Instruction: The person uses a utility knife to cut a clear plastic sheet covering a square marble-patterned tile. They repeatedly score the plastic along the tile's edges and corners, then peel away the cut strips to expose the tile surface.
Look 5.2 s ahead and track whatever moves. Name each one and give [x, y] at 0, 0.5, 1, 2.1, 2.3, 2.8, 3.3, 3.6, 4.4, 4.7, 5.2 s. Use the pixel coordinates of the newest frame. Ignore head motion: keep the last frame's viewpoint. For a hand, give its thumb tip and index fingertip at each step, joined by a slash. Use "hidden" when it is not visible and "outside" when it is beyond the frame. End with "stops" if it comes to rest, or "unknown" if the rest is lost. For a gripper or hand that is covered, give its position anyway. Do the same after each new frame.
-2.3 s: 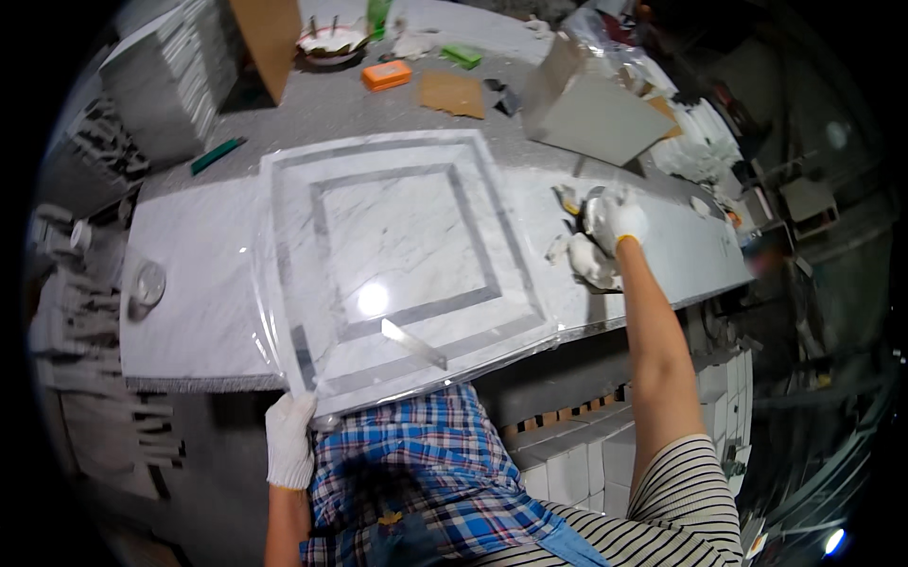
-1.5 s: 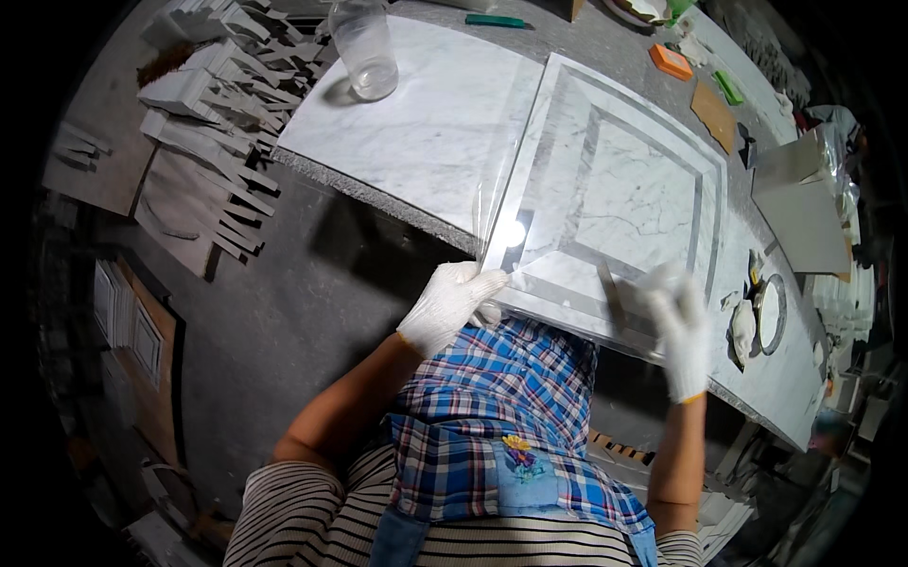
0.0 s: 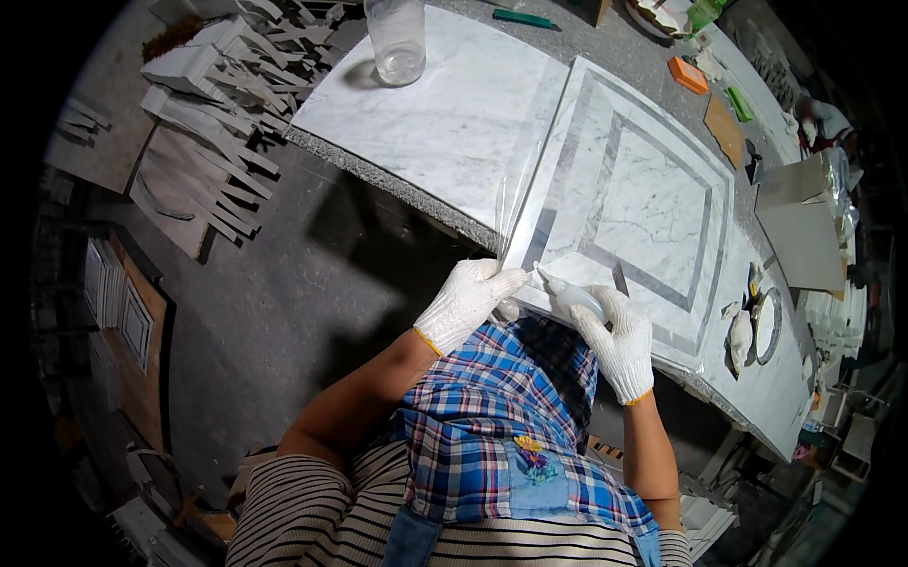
small white glue bottle: [570, 298] [573, 298] [601, 300] [764, 319] [767, 307] [775, 307] stops
flat metal utility blade: [621, 281] [621, 281] [621, 281] [621, 281] [621, 281] [621, 292] [605, 307] [600, 311] [610, 322] stops
left hand: [522, 272]/[523, 288] [521, 271]/[522, 289] [521, 271]/[522, 289] [514, 273]/[514, 288] [516, 273]/[519, 291] [507, 264]/[513, 287] [490, 253]/[507, 285] [481, 255]/[479, 261] [532, 302]/[528, 246] [533, 313]/[538, 262] [526, 305]/[535, 252]
right hand: [575, 310]/[585, 294] [575, 310]/[584, 295] [608, 305]/[607, 288] [770, 307]/[770, 310] [776, 308]/[783, 307] [605, 320]/[634, 287] [600, 333]/[609, 310] [609, 333]/[613, 313] [612, 342]/[620, 326] stops

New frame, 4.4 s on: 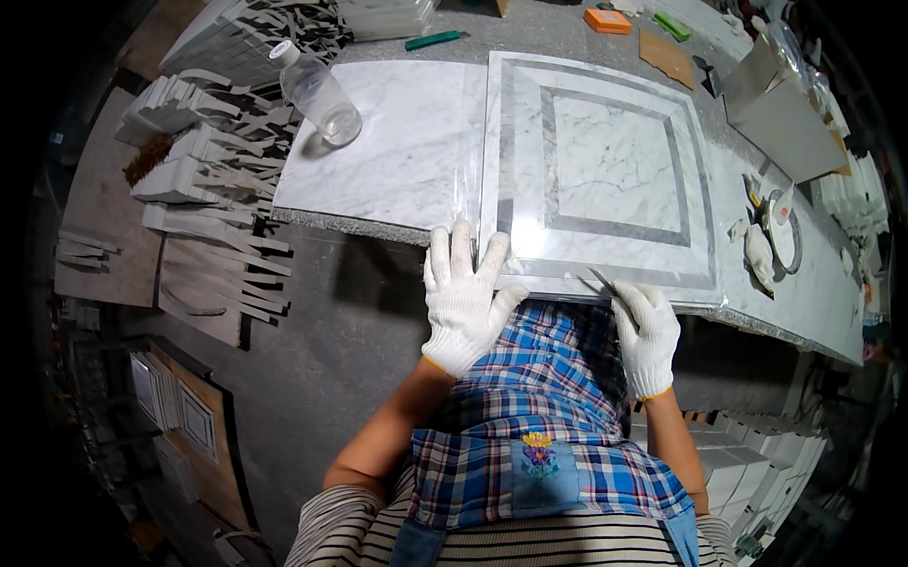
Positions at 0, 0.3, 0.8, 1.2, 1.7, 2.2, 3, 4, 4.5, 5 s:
flat metal utility blade: [606, 283] [608, 283] [605, 283] [602, 283] [604, 283] [595, 289] [542, 319] [533, 267] stops
left hand: [523, 290]/[501, 240] [526, 299]/[515, 251] [518, 294]/[508, 243] [527, 307]/[517, 255] [522, 300]/[517, 252] [521, 296]/[518, 255] [534, 309]/[537, 317] [495, 266]/[505, 275] stops
right hand: [617, 303]/[619, 285] [619, 303]/[621, 284] [617, 303]/[619, 285] [614, 304]/[615, 284] [609, 304]/[612, 287] [597, 304]/[598, 286] [541, 342]/[546, 301] [549, 291]/[555, 269] [550, 291]/[549, 258] [550, 289]/[546, 257]

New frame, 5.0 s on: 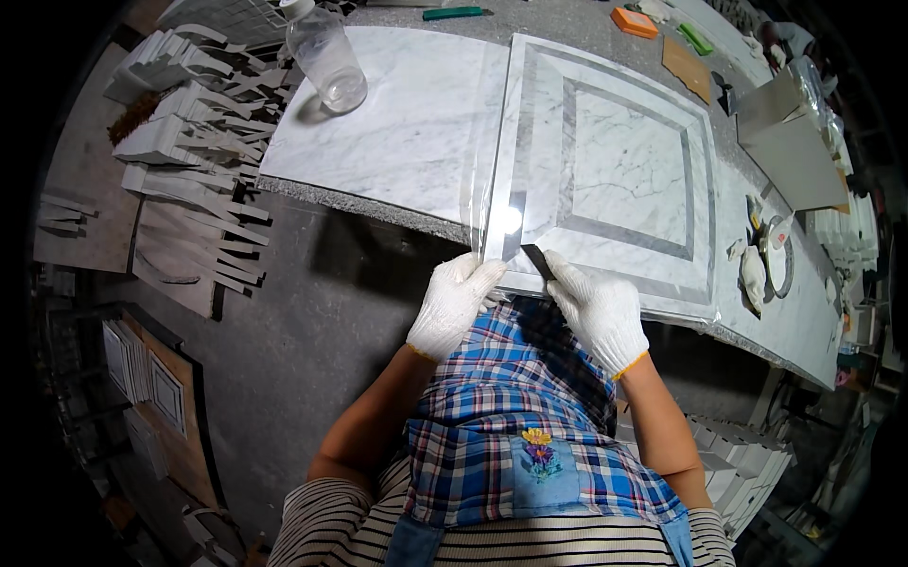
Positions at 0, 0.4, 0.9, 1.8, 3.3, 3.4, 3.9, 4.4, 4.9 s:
flat metal utility blade: [539, 264] [541, 266] [538, 260] [561, 254] [545, 257] stops
left hand: [501, 262]/[505, 274] [500, 260]/[505, 270] [500, 262]/[506, 273] [481, 262]/[484, 272] [505, 276]/[484, 286] [504, 280]/[482, 287] [504, 281]/[487, 281] stops
right hand: [551, 288]/[551, 255] [556, 285]/[548, 254] [553, 283]/[547, 253] [577, 283]/[567, 249] [578, 272]/[555, 245] stops

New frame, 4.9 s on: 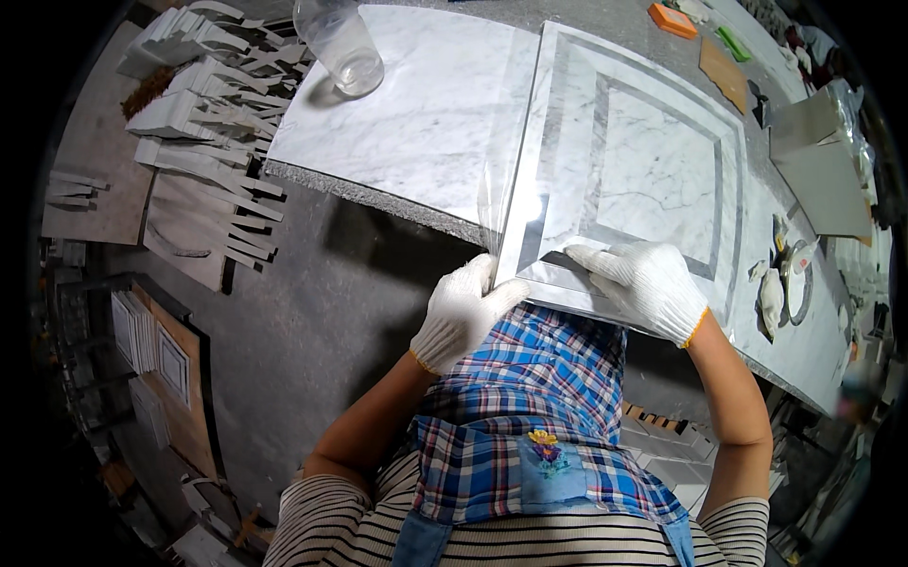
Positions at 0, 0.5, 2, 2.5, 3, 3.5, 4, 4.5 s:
flat metal utility blade: [566, 264] [574, 266] [551, 284] [557, 282] [562, 269] [569, 291] [575, 265] [576, 268]
left hand: [523, 288]/[504, 282] [524, 287]/[503, 279] [534, 276]/[515, 266] [539, 270]/[523, 263] [531, 291]/[509, 273] [515, 260]/[485, 215] [459, 225]/[453, 204] [477, 263]/[469, 262]
right hand: [597, 277]/[575, 251] [601, 287]/[592, 262] [587, 320]/[573, 288] [585, 311]/[576, 288] [589, 294]/[586, 275] [593, 314]/[593, 299] [599, 283]/[607, 275] [606, 285]/[607, 272]

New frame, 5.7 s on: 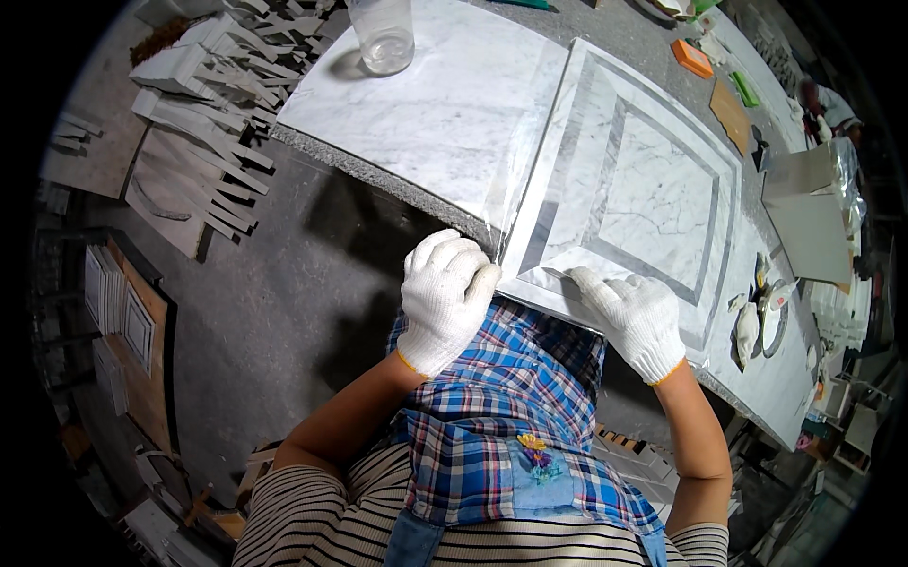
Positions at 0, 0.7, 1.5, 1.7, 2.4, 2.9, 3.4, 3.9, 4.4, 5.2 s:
flat metal utility blade: [563, 275] [561, 275] [555, 274] [556, 274] [567, 288] [584, 289] [605, 277] [615, 301] [765, 327] [755, 322]
left hand: [488, 267]/[484, 264] [490, 266]/[487, 265] [513, 279]/[490, 291] [513, 278]/[489, 291] [510, 275]/[507, 250] [531, 246]/[542, 207] [532, 280]/[539, 221] [524, 277]/[533, 246] [496, 237]/[497, 207] [499, 219]/[503, 197]
right hand: [605, 301]/[577, 265] [603, 302]/[574, 264] [594, 300]/[567, 267] [594, 300]/[568, 268] [606, 320]/[576, 290] [631, 321]/[592, 297] [624, 310]/[629, 292] [633, 330]/[636, 311] [765, 339]/[762, 333] [760, 330]/[756, 332]

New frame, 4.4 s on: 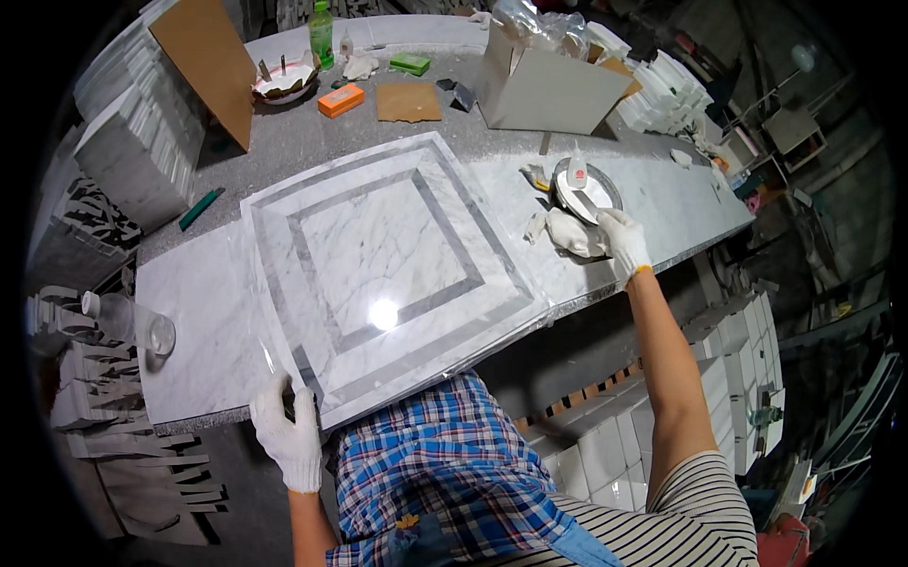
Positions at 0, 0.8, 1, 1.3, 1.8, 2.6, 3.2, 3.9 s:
flat metal utility blade: [589, 206] [581, 210] [581, 210] [582, 202] [454, 268] [374, 336] [371, 338] [359, 344]
left hand: [300, 395]/[284, 377] [295, 380]/[282, 367] [297, 379]/[283, 366] stops
right hand: [598, 213]/[593, 211] [591, 211]/[591, 215] [593, 211]/[592, 216] [600, 203]/[594, 206] [476, 268]/[468, 267] [394, 329]/[391, 326] [393, 333]/[389, 324] [389, 343]/[373, 330]

